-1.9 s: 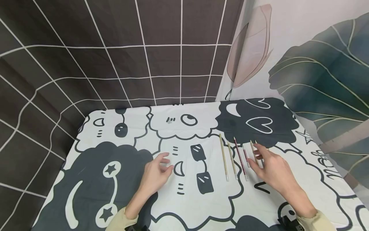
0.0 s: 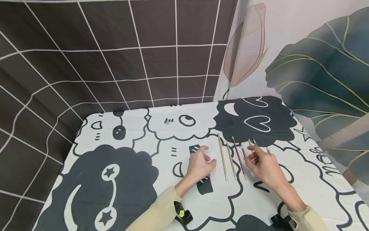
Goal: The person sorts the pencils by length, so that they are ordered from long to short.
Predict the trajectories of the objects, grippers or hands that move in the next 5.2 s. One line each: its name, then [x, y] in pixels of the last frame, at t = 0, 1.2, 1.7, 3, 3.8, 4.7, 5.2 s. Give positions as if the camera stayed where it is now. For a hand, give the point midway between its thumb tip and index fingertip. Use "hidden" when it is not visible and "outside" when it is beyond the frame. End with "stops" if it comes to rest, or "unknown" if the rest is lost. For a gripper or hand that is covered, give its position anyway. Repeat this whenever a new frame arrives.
left hand: [214, 154] [224, 152] [227, 157] [227, 158] [226, 158] [225, 159] [222, 156]
right hand: [250, 155] [250, 155] [249, 156] [245, 158] [243, 161] stops

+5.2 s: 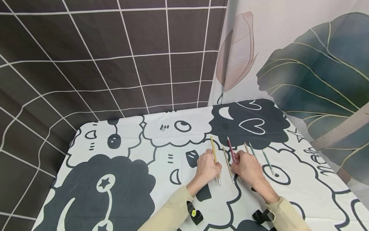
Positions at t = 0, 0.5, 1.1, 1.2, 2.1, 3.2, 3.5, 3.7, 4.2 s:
long yellow pencil: [215, 160] [206, 159] [198, 160] [196, 160] [179, 163] [164, 166] [162, 167] stops
long red pencil: [234, 158] [228, 158] [219, 160] [217, 160] [209, 163] [204, 163] [200, 164] [197, 165] [188, 166]
left hand: [219, 160] [209, 158] [200, 159] [198, 159] [181, 162] [165, 165] [163, 165] stops
right hand: [240, 164] [233, 162] [224, 162] [222, 162] [214, 164] [209, 165] [205, 166] [202, 167] [191, 168]

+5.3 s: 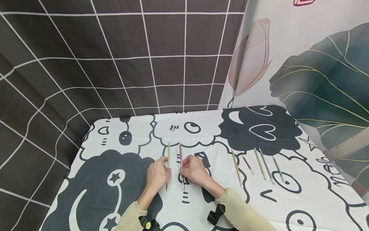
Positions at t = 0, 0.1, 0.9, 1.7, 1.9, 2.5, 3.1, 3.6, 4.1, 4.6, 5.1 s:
long red pencil: [182, 166] [180, 165] [174, 165] [173, 166] [172, 167] [173, 168] [175, 169] [176, 170] [176, 169] [180, 164] [180, 164]
right hand: [184, 169] [183, 169] [179, 170] [179, 171] [179, 172] [178, 170] [178, 170] [177, 170] [178, 170] [182, 168] [190, 168]

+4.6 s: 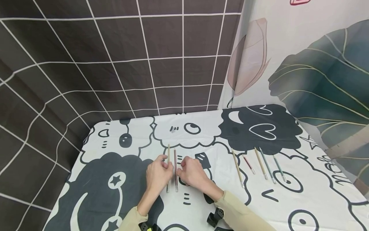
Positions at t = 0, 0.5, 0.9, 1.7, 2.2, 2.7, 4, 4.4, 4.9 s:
left hand: [170, 161] [176, 163] [182, 164] [192, 165] [201, 166] [209, 166] [225, 166] [227, 166] [232, 167]
right hand: [182, 169] [190, 169] [197, 167] [212, 167] [220, 167] [228, 166] [242, 165] [244, 164] [248, 164]

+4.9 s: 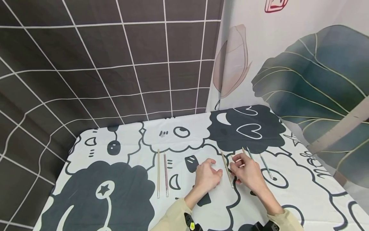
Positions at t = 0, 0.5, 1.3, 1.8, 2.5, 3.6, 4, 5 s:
left hand: [221, 167] [225, 166] [228, 167] stops
right hand: [236, 163] [236, 163] [249, 161] [256, 162] [261, 162] stops

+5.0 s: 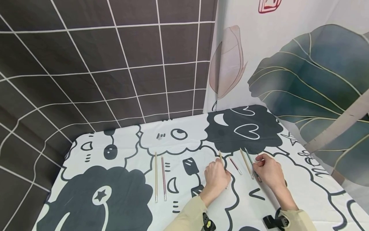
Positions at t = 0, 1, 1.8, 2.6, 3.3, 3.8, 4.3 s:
yellow pencil: [223, 169] [222, 170] [220, 170] [218, 170] [215, 170] [210, 171] [204, 172]
blue pencil: [253, 165] [252, 165] [253, 167] [248, 168] [241, 169] [233, 170] [228, 170]
left hand: [226, 170] [226, 173] [224, 173] [222, 170] [218, 170] [212, 170] [207, 170]
right hand: [260, 165] [258, 165] [257, 165] [252, 165] [246, 165] [241, 166] [236, 165]

